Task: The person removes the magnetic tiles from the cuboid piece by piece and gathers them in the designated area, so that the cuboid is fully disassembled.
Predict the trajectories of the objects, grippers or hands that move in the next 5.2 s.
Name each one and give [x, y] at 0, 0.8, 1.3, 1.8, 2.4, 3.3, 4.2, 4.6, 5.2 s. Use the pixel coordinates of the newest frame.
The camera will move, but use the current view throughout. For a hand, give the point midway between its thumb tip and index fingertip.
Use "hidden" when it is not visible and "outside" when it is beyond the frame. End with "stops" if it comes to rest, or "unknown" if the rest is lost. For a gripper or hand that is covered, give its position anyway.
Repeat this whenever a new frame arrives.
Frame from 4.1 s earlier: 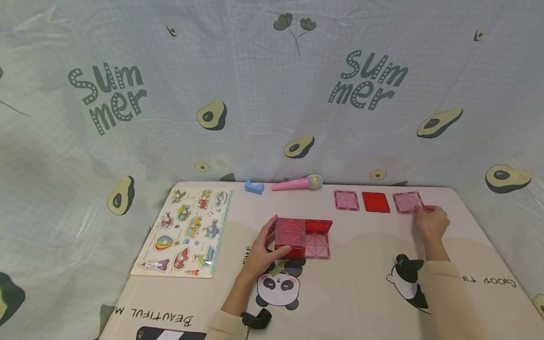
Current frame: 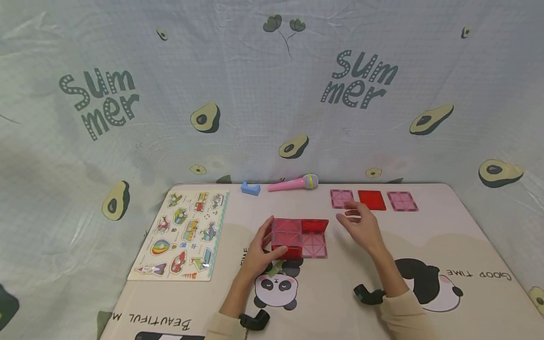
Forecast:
red square magnetic tile: [314, 226] [314, 226] [315, 226] [315, 225] [317, 218] [335, 214] [346, 221] stops
right hand: [338, 209] [319, 222] [319, 225] [318, 224] [322, 219] [340, 213] [352, 215] [352, 219] [353, 227]

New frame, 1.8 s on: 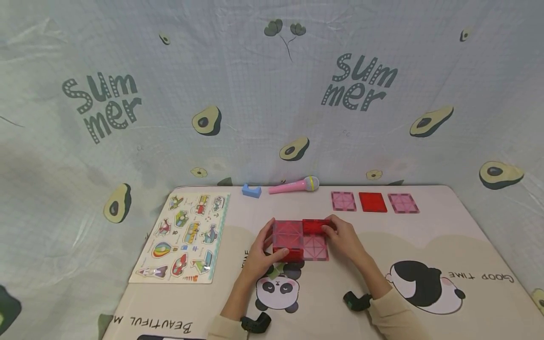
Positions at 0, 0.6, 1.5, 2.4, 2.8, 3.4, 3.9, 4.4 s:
red square magnetic tile: [316, 227] [319, 220] [336, 216] [347, 223] [348, 225] stops
right hand: [319, 226] [323, 222] [341, 215] [353, 217] [353, 221] [354, 229] stops

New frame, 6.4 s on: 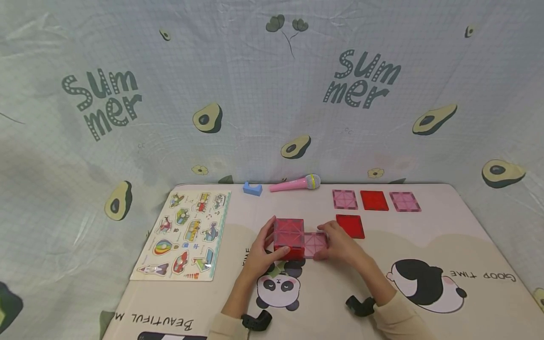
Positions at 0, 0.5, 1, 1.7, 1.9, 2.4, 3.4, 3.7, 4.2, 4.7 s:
pink square magnetic tile: [316, 246] [316, 245] [316, 245] [319, 247] [319, 248] [321, 252] [346, 229] [359, 221] [377, 218] [382, 222]
right hand: [312, 242] [312, 246] [312, 245] [317, 242] [318, 241] [321, 246] [353, 226] [365, 221] [383, 217] [389, 222]

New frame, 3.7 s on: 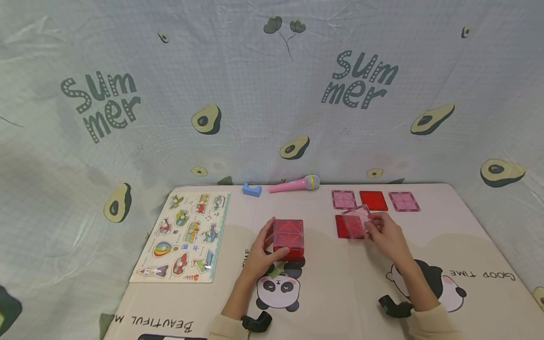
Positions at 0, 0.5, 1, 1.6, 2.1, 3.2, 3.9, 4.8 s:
pink square magnetic tile: [358, 221] [376, 218] [381, 222] stops
right hand: [364, 221] [382, 217] [388, 222] [387, 227] [385, 232] [386, 226] [366, 214] [332, 216]

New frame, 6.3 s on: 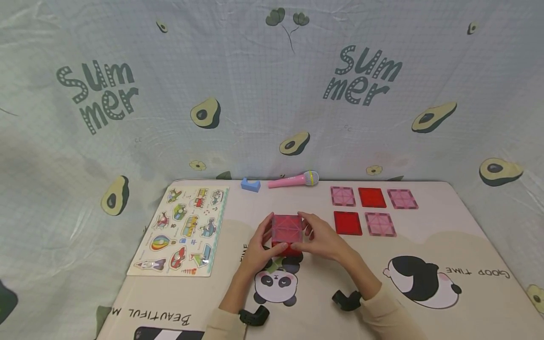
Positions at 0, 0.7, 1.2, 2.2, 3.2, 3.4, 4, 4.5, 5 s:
pink square magnetic tile: [287, 229] [287, 228] [288, 227] [305, 215] [346, 208] [356, 208] [387, 207] [406, 209] [416, 214]
right hand: [291, 230] [291, 228] [291, 225] [311, 211] [351, 214] [361, 213] [392, 212] [411, 213] [422, 216]

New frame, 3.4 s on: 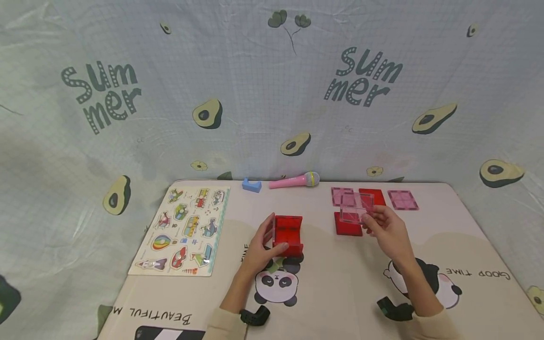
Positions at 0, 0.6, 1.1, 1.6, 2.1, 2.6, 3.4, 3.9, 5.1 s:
pink square magnetic tile: [356, 209] [388, 208] [407, 210] [416, 215] [416, 221] [414, 223] [414, 224] [413, 225] hidden
right hand: [361, 214] [393, 213] [411, 214] [422, 216] [423, 220] [422, 224] [417, 229] [419, 226] [383, 207]

